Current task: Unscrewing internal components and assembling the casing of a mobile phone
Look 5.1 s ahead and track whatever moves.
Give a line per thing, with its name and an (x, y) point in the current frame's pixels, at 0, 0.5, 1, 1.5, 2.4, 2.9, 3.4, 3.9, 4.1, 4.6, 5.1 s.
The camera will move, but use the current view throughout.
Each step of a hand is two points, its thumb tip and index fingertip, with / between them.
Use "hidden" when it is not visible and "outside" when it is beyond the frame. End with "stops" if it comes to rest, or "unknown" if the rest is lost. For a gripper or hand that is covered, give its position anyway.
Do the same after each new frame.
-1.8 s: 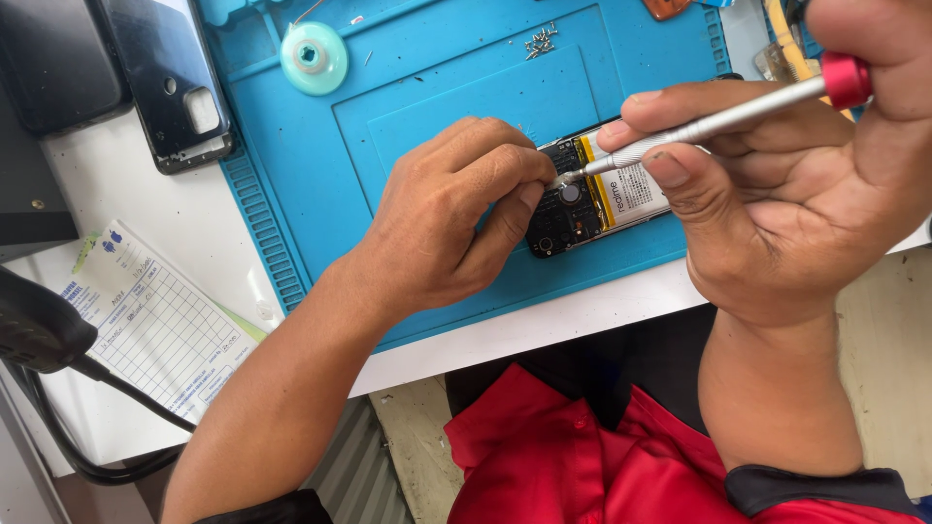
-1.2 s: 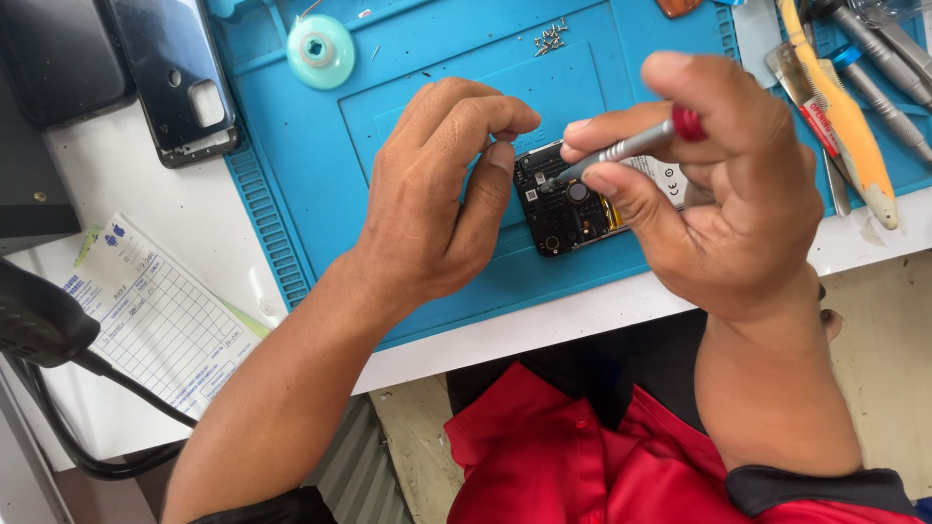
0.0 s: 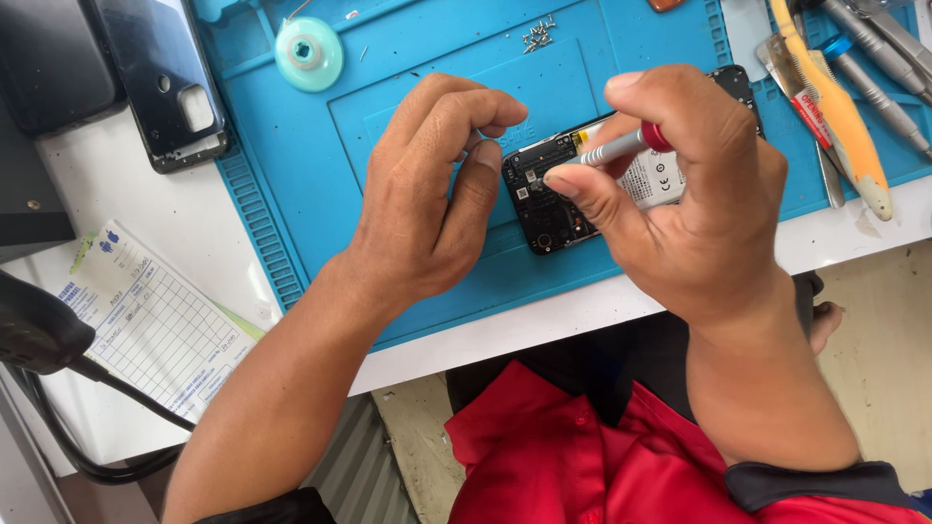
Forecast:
silver screwdriver with red cap: (612, 150) (604, 149) (644, 128) (692, 104) (743, 102) (748, 119) (660, 129) (606, 147) (580, 157) (560, 154) (538, 149)
left hand: (485, 140)/(517, 118) (487, 141)/(516, 120) (532, 191)/(539, 173) (553, 185)/(536, 173) (538, 175)/(543, 161) (531, 167)/(536, 168) (491, 146)/(532, 124) (474, 134)/(515, 116) (474, 136)/(515, 113) (474, 136)/(515, 114) (455, 121)/(492, 105)
right hand: (555, 179)/(628, 98) (579, 164)/(618, 88) (594, 153)/(694, 36) (626, 101)/outside (699, 93)/(852, 21) (688, 107)/(879, 33) (604, 131)/(741, 38) (563, 159)/(644, 72) (566, 172)/(603, 92) (540, 197)/(531, 167) (494, 185)/(516, 95)

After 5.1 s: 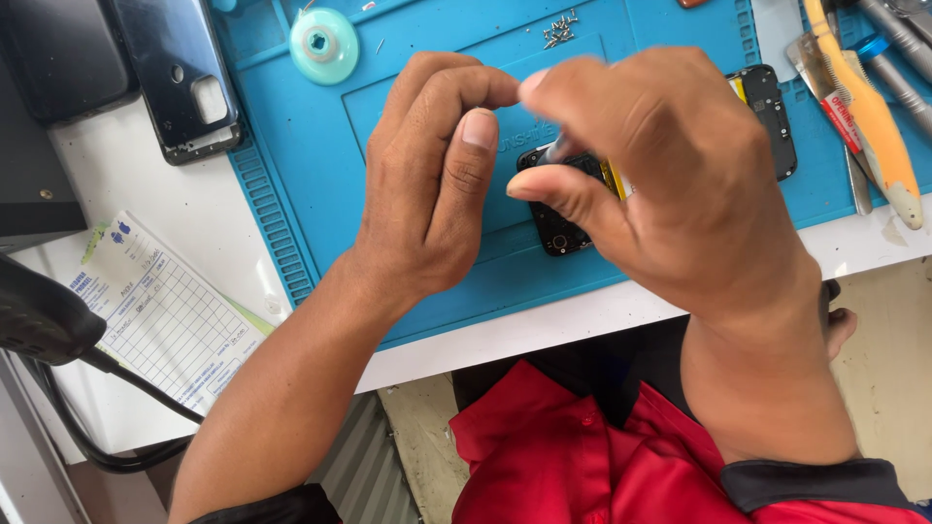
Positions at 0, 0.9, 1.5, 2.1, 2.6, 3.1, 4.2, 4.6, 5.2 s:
silver screwdriver with red cap: (561, 148) (595, 131) (586, 133) (600, 125) (679, 96) (705, 101) (749, 83) (773, 84) (776, 93)
left hand: (478, 118)/(514, 101) (486, 127)/(523, 97) (497, 125)/(527, 98) (524, 186)/(540, 171) (548, 163)/(550, 165) (515, 141)/(524, 144) (502, 125)/(510, 133) (527, 144)/(510, 144) (533, 136)/(537, 151)
right hand: (513, 185)/(541, 92) (542, 161)/(600, 69) (565, 147)/(593, 52) (555, 159)/(595, 47) (618, 125)/outside (634, 122)/outside (685, 112)/outside (706, 109)/outside (715, 99)/outside

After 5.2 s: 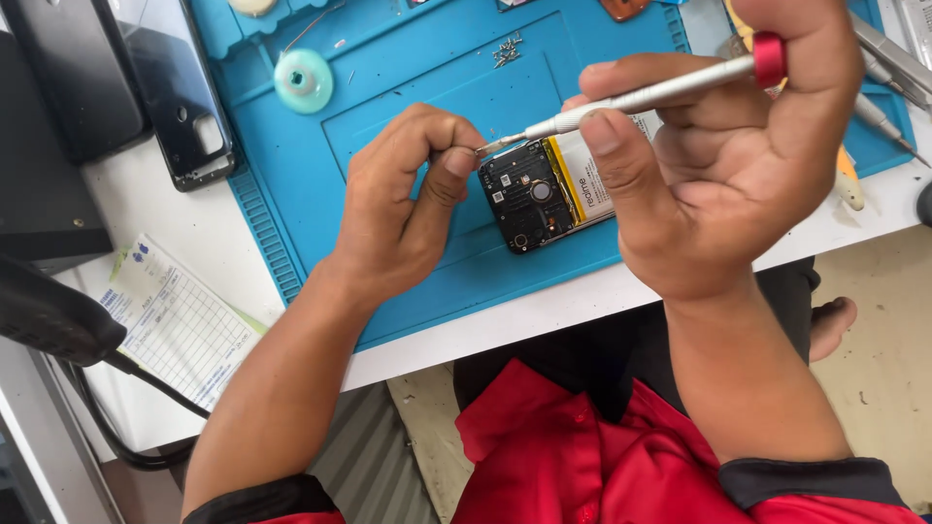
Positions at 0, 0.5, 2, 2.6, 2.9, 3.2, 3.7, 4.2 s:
silver screwdriver with red cap: (641, 100) (644, 100) (628, 112) (627, 114) (559, 180) (547, 179) (543, 175) (522, 185)
left hand: (462, 148)/(476, 161) (471, 146)/(477, 160) (489, 158)/(490, 158) (467, 157)/(498, 158) (441, 163)/(475, 148) (441, 161)/(474, 145) (434, 159)/(469, 144) (427, 160)/(465, 139)
right hand: (596, 109)/(741, 9) (595, 115)/(730, 7) (593, 133)/(687, 12) (584, 138)/(697, 6) (563, 180)/(616, 78) (550, 178)/(581, 87) (561, 170)/(576, 96) (525, 197)/(558, 115)

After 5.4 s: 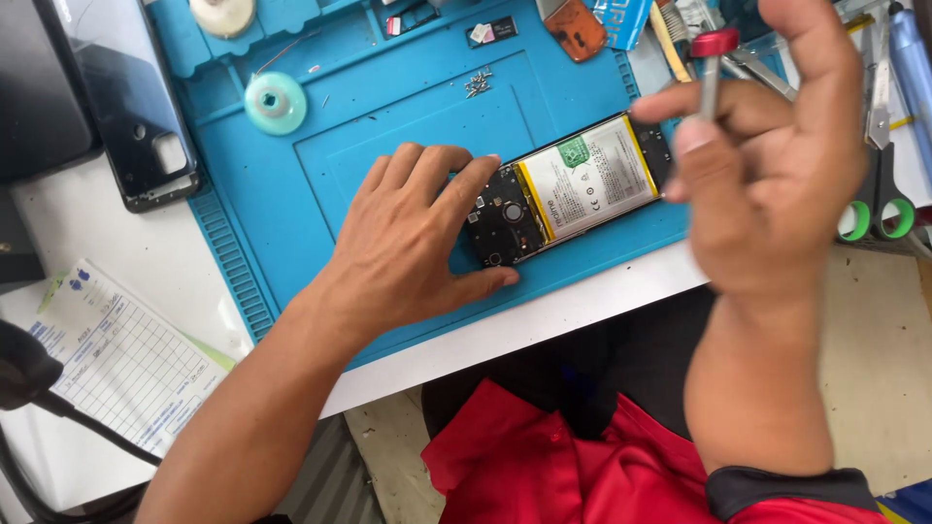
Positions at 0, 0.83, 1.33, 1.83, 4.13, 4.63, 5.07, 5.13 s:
silver screwdriver with red cap: (709, 99) (665, 133) (617, 149) stops
opened phone with exposed battery: (569, 186) (546, 197) (537, 198) (537, 191) (406, 178) (427, 181) stops
silver phone back cover: hidden hidden hidden hidden hidden (640, 97) (595, 169) (586, 179)
left hand: (514, 281)/(492, 163) (492, 285)/(475, 168) (484, 292)/(463, 166) (484, 279)/(461, 155) (301, 165)/(439, 99) (315, 175)/(444, 98) (320, 172)/(449, 101) (320, 172)/(452, 102)
right hand: (682, 113)/(756, 14) (676, 150)/(684, 107) unknown

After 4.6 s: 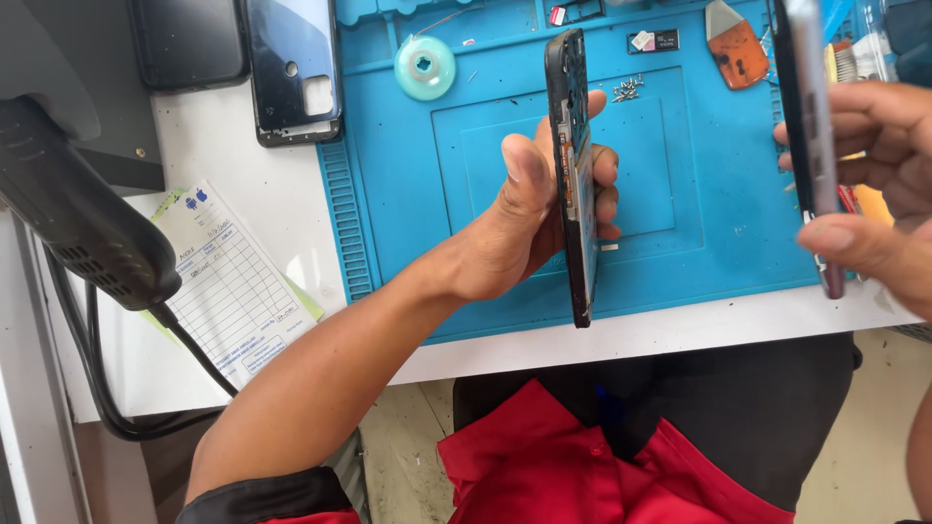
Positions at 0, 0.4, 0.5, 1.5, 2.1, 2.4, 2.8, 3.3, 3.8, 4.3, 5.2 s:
opened phone with exposed battery: (574, 178) (577, 177) (579, 178) (591, 179) (589, 173) (591, 171) (590, 173) (589, 176) (586, 183) (588, 172) (545, 147)
silver phone back cover: (810, 138) (738, 201) (727, 209) (756, 212) (797, 252) (801, 250) (799, 238) (637, 172) (607, 174) (605, 170) (548, 147)
left hand: (505, 150)/(605, 98) (510, 147)/(613, 103) (509, 147)/(615, 104) (526, 159)/(614, 91) (524, 155)/(609, 97) (528, 156)/(609, 94) (531, 154)/(609, 95) (547, 151)/(629, 107) (554, 153)/(658, 121) (600, 178)/(641, 134) (512, 112)/(560, 94)
right hand: (800, 226)/(812, 95) (719, 282)/(771, 179) (713, 292)/(762, 187) (851, 294)/(719, 198) (909, 269)/(732, 280) (914, 267)/(737, 313) outside/(759, 223) (611, 267)/(666, 158) (584, 268)/(642, 158) (577, 274)/(630, 154) (604, 285)/(573, 220)

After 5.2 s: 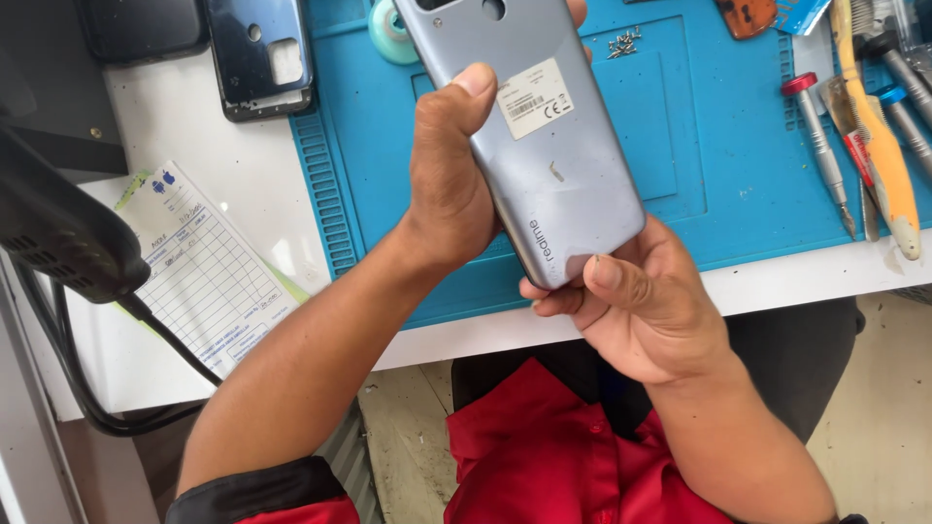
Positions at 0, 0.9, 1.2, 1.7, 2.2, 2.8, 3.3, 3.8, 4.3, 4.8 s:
opened phone with exposed battery: (527, 116) (572, 99) (555, 83) (548, 89) (549, 89) (610, 120) (644, 155) (636, 161) (634, 171) (676, 203)
silver phone back cover: (530, 116) (575, 99) (558, 83) (551, 90) (550, 89) (614, 120) (644, 155) (636, 161) (637, 176) (675, 218)
left hand: (487, 77)/(541, 56) (518, 57)/(559, 85) (484, 28)/(527, 102) (491, 28)/(525, 106) (500, 25)/(493, 94) (581, 78)/(558, 122) (609, 112)/(593, 131) (627, 132)/(574, 148) (654, 188)/(555, 189) (675, 227)/(636, 208)
right hand: (594, 266)/(561, 196) (559, 252)/(546, 222) (535, 250)/(550, 221) (555, 245)/(559, 238) (593, 252)/(556, 264) (619, 221)/(666, 278) (688, 179)/(707, 246) (683, 188)/(673, 255) (720, 170)/(684, 114) (755, 222)/(744, 188)

